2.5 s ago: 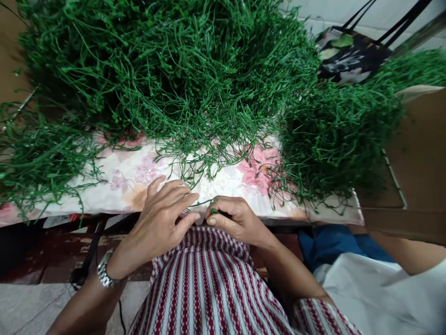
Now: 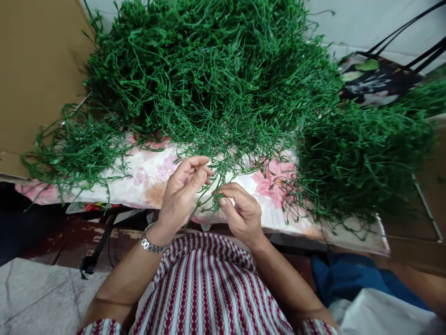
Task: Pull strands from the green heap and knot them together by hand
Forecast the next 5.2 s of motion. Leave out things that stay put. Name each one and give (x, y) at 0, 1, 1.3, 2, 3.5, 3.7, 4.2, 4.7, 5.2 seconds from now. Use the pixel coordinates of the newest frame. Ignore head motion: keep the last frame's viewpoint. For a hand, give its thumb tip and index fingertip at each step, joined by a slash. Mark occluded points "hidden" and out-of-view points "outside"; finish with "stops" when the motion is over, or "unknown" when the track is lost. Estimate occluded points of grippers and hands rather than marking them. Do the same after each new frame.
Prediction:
green branched strand: (209, 195) (208, 204) (206, 200) (207, 201) (204, 205) (203, 212) (201, 217) (203, 221) (201, 209)
left hand: (206, 172)/(211, 165) (206, 203)/(205, 204) (205, 202)/(207, 190) (205, 206)/(216, 192) (202, 208)/(200, 210) (200, 216)/(195, 222) (201, 221)/(195, 228) (198, 227)/(191, 238) (198, 213)/(197, 216)
right hand: (219, 200)/(214, 199) (213, 203)/(210, 203) (214, 201)/(211, 203) (213, 204)/(210, 205) (212, 208)/(205, 210) (213, 216)/(209, 224) (209, 224)/(208, 228) (205, 229)/(212, 234) (203, 217)/(203, 215)

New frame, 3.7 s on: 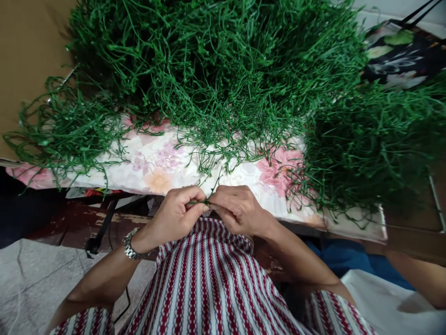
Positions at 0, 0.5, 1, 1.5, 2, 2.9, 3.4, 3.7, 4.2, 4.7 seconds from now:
green branched strand: (207, 199) (205, 204) (207, 209) (205, 197) (206, 204) (206, 203) (206, 203) (206, 197) (210, 203) (209, 207)
left hand: (203, 203)/(199, 209) (205, 209)/(199, 216) (202, 214)/(194, 225) (202, 200)/(200, 203) (199, 203)/(199, 206) (205, 203)/(201, 209) (206, 201)/(202, 206) (207, 202)/(202, 203) (205, 204)/(201, 209) (210, 211)/(199, 215)
right hand: (217, 204)/(213, 211) (214, 212)/(213, 216) (209, 217)/(216, 221) (207, 204)/(207, 203) (206, 208)/(208, 208) (208, 208)/(207, 207) (210, 206)/(208, 208) (210, 204)/(209, 204) (214, 206)/(212, 208) (213, 214)/(210, 217)

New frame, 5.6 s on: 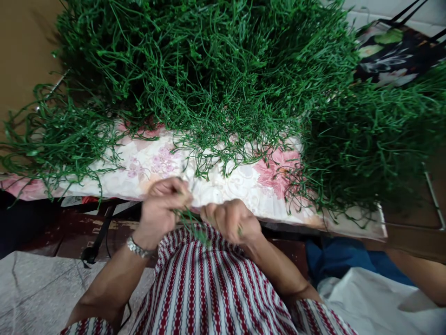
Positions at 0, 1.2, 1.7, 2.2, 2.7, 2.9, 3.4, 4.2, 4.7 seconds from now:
green branched strand: (192, 221) (201, 204) (197, 193) (202, 196) (185, 205) (190, 191) (201, 185) (163, 181) (152, 182)
small bunch of green sprigs: (239, 231) (214, 209) (223, 195) (210, 198) (207, 211) (228, 188) (212, 193) (409, 167) (417, 168)
left hand: (193, 202)/(189, 205) (206, 192)/(200, 198) (206, 187)/(197, 192) (208, 189)/(200, 193) (197, 180)/(190, 188) (202, 183)/(194, 189) (207, 187)/(205, 194) (174, 190)/(173, 194) (155, 186)/(153, 189)
right hand: (228, 229)/(226, 237) (203, 219)/(206, 225) (220, 194)/(216, 196) (205, 202)/(204, 206) (207, 211)/(207, 217) (221, 193)/(215, 198) (209, 196)/(210, 203) (394, 155)/(381, 153) (392, 161)/(412, 152)

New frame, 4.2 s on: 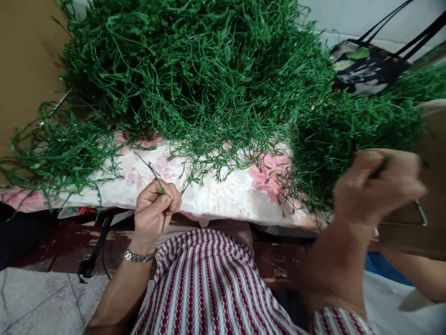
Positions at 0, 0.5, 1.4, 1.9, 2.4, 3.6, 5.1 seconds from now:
green branched strand: (160, 188) (145, 189) (79, 215) outside (18, 131) stops
green branched strand: hidden (217, 165) (206, 163) (205, 163) (208, 171) (218, 188) (211, 195)
small bunch of green sprigs: (380, 167) (392, 168) hidden hidden hidden hidden hidden
left hand: (171, 196)/(169, 199) (153, 192)/(151, 195) (106, 226)/(113, 234) (54, 137)/(40, 142) (131, 153)/(134, 146) (201, 190)/(207, 184) (202, 194)/(207, 199)
right hand: (366, 157)/(357, 156) (370, 162)/(386, 154) (220, 160)/(219, 160) (219, 161)/(217, 158) (223, 163)/(215, 161) (232, 182)/(227, 182) (223, 195)/(216, 184)

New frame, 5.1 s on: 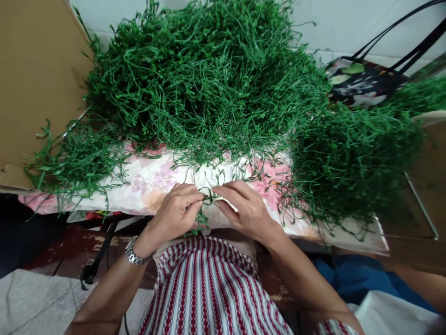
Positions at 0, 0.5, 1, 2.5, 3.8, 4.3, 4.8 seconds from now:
green branched strand: (207, 200) (209, 204) (209, 214) (206, 217) (212, 209) (217, 205) (211, 205)
left hand: (200, 200)/(205, 205) (202, 202)/(209, 202) (202, 207)/(206, 216) (205, 203)/(209, 211) (193, 203)/(196, 203) (206, 190)/(208, 189) (206, 195)/(209, 195)
right hand: (220, 201)/(213, 191) (213, 201)/(211, 201) (213, 211)/(213, 211) (218, 201)/(212, 203) (421, 156)/(411, 154) (312, 185)/(297, 184) (214, 200)/(211, 193)

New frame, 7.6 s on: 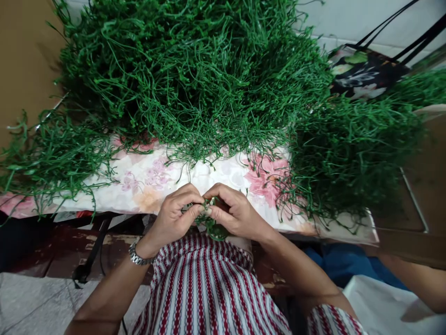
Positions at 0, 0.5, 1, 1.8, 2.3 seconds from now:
green branched strand: (210, 218) (215, 224) (217, 223) (209, 233) (210, 227)
left hand: (203, 204)/(205, 208) (207, 210)/(203, 219) (210, 211)/(203, 221) (194, 230)/(185, 246) (201, 221)/(191, 235)
right hand: (206, 209)/(204, 200) (215, 212)/(214, 211) (219, 211)/(218, 212) (221, 237)/(217, 244) (222, 225)/(218, 231)

